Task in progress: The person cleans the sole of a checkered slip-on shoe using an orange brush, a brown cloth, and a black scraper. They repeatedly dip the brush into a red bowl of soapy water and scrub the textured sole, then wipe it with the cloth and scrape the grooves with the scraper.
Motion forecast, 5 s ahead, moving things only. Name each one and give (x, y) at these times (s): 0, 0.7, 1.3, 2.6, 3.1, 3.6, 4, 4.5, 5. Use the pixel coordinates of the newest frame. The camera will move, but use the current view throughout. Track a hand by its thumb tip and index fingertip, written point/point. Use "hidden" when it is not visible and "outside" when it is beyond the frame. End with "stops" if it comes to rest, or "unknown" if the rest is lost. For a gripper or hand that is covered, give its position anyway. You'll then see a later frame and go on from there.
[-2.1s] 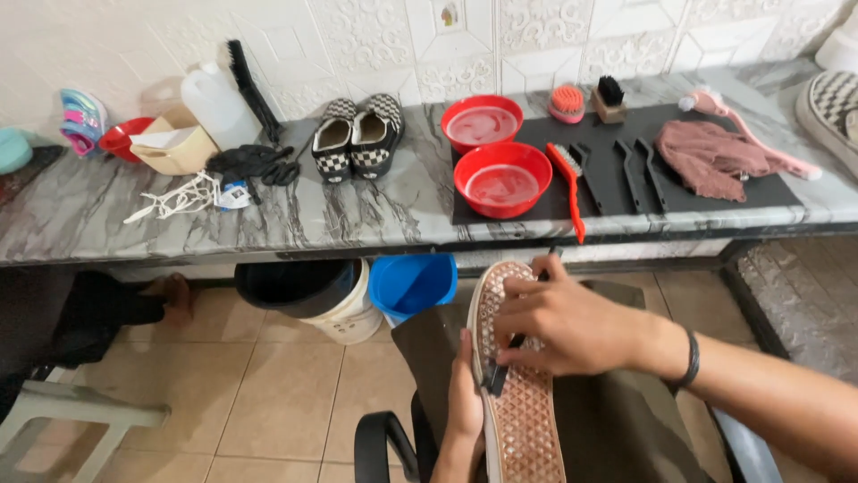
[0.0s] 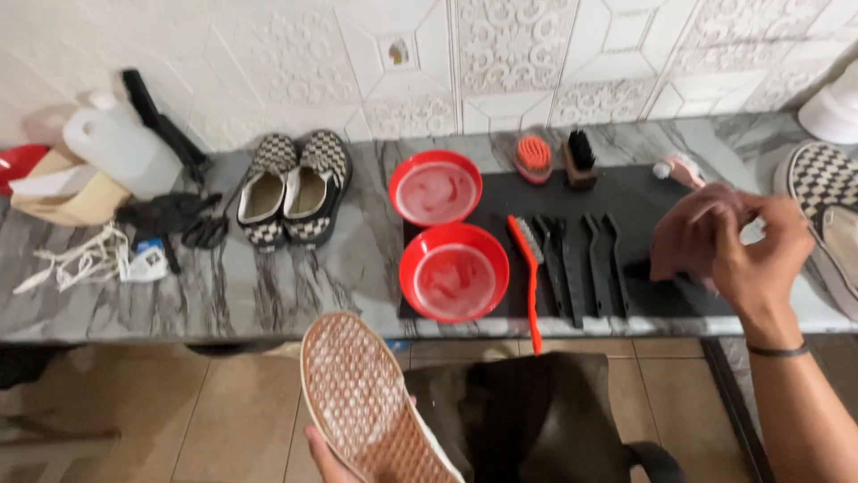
brown cloth: (697, 236) outside outside (620, 450) (683, 268) stops
right hand: (727, 209)/(733, 217) outside outside (627, 409)/(613, 371) (707, 318)/(695, 297) (636, 429)/(625, 411) (638, 432)/(620, 416) (645, 437)/(616, 422) (638, 430)/(618, 420)

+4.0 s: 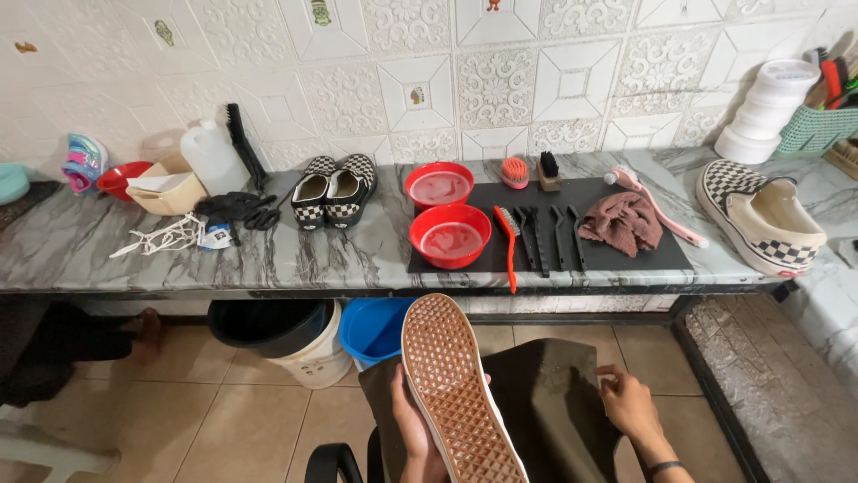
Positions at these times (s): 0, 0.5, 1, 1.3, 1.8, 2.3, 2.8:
left hand: (403, 366)/(437, 351) (405, 372)/(445, 352) (406, 369)/(446, 350) (405, 364)/(446, 346) (406, 362)/(455, 347) (409, 363)/(437, 350) (409, 364)/(439, 353)

